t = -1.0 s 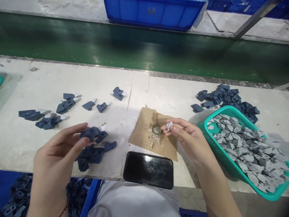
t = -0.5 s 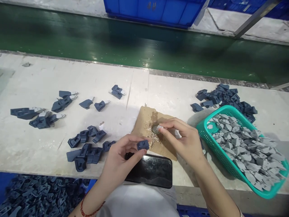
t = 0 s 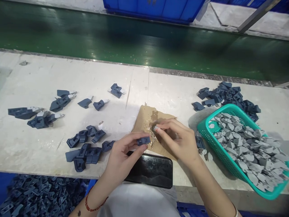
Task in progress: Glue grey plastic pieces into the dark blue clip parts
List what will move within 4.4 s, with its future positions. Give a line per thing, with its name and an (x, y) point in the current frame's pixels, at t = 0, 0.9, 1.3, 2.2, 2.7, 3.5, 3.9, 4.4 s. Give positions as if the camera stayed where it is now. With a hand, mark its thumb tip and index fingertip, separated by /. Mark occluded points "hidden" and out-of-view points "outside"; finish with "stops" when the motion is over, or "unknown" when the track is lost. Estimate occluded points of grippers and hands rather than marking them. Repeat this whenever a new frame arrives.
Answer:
dark blue plastic clip: (144, 140) (144, 141) (144, 142) (147, 152) (150, 177) (151, 180) (149, 176) (50, 122)
small grey plastic piece: (156, 128) (150, 137) (151, 139) (152, 152) (152, 161) (155, 168) (152, 163) (58, 114)
left hand: (146, 144)/(150, 137) (146, 142)/(149, 138) (147, 144)/(150, 137) (149, 156)/(154, 153) (147, 169)/(158, 179) (156, 176)/(154, 187) (154, 171)/(149, 183) (61, 122)/(64, 111)
right hand: (158, 129)/(157, 131) (151, 136)/(150, 138) (152, 138)/(151, 141) (151, 148)/(151, 153) (141, 200)/(143, 151) (140, 179)/(141, 149) (141, 171)/(140, 155) (213, 122)/(214, 113)

